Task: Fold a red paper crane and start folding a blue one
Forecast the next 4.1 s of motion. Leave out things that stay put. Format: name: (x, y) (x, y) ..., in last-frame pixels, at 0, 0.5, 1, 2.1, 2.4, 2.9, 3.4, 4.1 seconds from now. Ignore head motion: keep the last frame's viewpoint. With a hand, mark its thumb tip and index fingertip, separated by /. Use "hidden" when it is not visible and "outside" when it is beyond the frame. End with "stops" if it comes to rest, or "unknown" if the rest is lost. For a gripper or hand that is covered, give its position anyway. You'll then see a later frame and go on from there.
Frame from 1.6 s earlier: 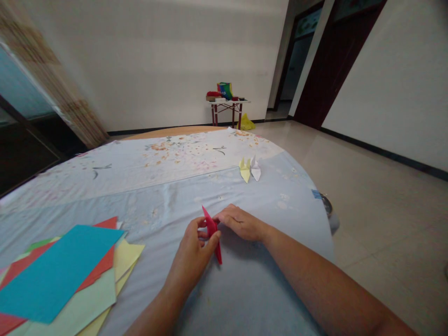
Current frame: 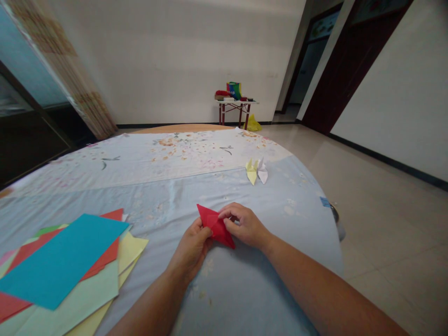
left hand: (220, 230)/(221, 217) (218, 226)/(214, 212) (212, 221)/(204, 202) (216, 222)/(216, 210) (218, 228)/(216, 211) (214, 222)/(216, 212) (217, 226)/(218, 213) (226, 228)/(225, 220)
right hand: (227, 222)/(218, 220) (229, 217)/(222, 213) (229, 228)/(220, 223) (227, 230)/(227, 230) (228, 222)/(226, 221) (227, 223)/(224, 221) (226, 226)/(226, 223) (225, 221)/(221, 217)

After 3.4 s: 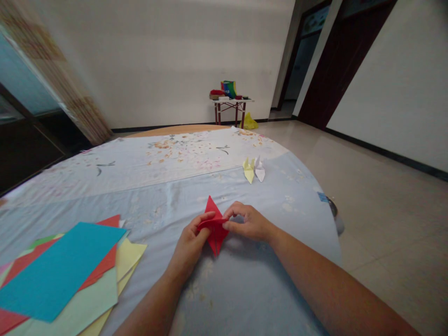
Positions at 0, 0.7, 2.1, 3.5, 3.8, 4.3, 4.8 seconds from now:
red folded origami paper: (215, 225) (220, 230) (219, 227) (216, 231) (215, 233) (217, 236) (215, 233)
left hand: (215, 227)/(216, 214) (224, 229)/(223, 221) (215, 233)/(218, 217) (224, 228)/(223, 222) (224, 229)/(222, 224) (228, 236)/(226, 226) (225, 231)/(222, 223)
right hand: (224, 226)/(224, 224) (223, 222)/(218, 218) (227, 220)/(224, 219) (225, 221)/(225, 223) (227, 217)/(224, 214) (223, 224)/(222, 222) (224, 215)/(225, 217)

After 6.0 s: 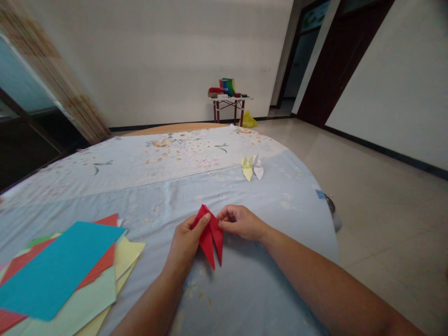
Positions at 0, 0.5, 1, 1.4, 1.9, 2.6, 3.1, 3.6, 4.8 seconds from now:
red folded origami paper: (210, 233) (211, 234) (210, 238) (210, 239) stops
left hand: (212, 216)/(213, 219) (211, 217)/(212, 216) (211, 215)/(212, 216) (211, 216)/(213, 215) (212, 216)/(212, 218) (210, 213)/(209, 218) (209, 214)/(210, 217) (208, 214)/(208, 217) (205, 216)/(205, 214)

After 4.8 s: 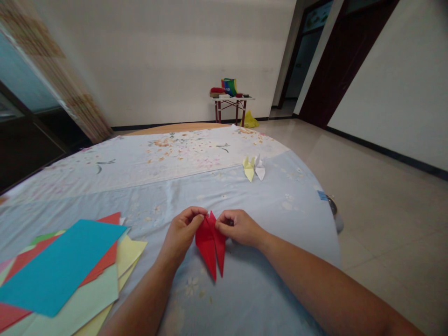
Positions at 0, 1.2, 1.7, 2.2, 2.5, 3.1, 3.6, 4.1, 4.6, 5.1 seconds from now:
red folded origami paper: (211, 242) (211, 242) (214, 228) (215, 233) (218, 233) (219, 233) (220, 234) (222, 239) stops
left hand: (207, 215)/(207, 214) (209, 213)/(210, 219) (200, 207)/(211, 209) (222, 228)/(213, 210) (224, 224)/(216, 210) (210, 214)/(216, 217) (218, 219)/(219, 218) (216, 227)/(213, 221) (217, 235)/(217, 237) (220, 245)/(220, 231)
right hand: (217, 227)/(218, 231) (216, 228)/(218, 232) (220, 214)/(222, 218) (219, 220)/(217, 213) (219, 218)/(218, 207) (219, 217)/(219, 215) (221, 217)/(220, 214) (220, 224)/(217, 220) (220, 226)/(219, 214) (222, 226)/(222, 226)

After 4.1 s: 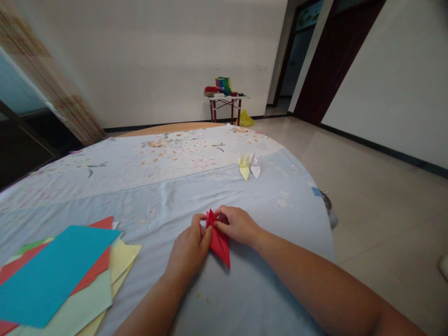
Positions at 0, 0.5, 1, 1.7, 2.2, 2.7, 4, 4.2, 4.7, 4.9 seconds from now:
left hand: (211, 228)/(209, 222) (213, 235)/(213, 237) (216, 245)/(216, 232) (214, 246)/(219, 229) stops
right hand: (215, 224)/(213, 220) (215, 226)/(215, 214) (218, 226)/(218, 226) (215, 221)/(216, 221) (215, 215)/(216, 215) (216, 212)/(216, 215) (214, 213)/(212, 213) (214, 214)/(212, 214) (210, 211)/(212, 212) (211, 213)/(212, 213)

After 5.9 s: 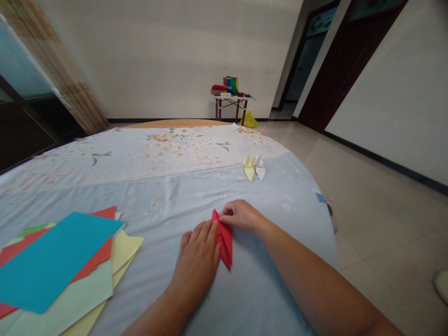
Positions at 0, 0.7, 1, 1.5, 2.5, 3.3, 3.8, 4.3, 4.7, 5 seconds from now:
left hand: (217, 243)/(219, 225) (217, 243)/(219, 225) (217, 243)/(219, 225) (226, 246)/(222, 224) (229, 250)/(220, 222) stops
right hand: (222, 219)/(223, 221) (220, 220)/(222, 221) (220, 222)/(223, 221) (225, 239)/(222, 223) (228, 244)/(220, 223) (225, 246)/(215, 220) (222, 249)/(215, 219) (218, 248)/(215, 217) stops

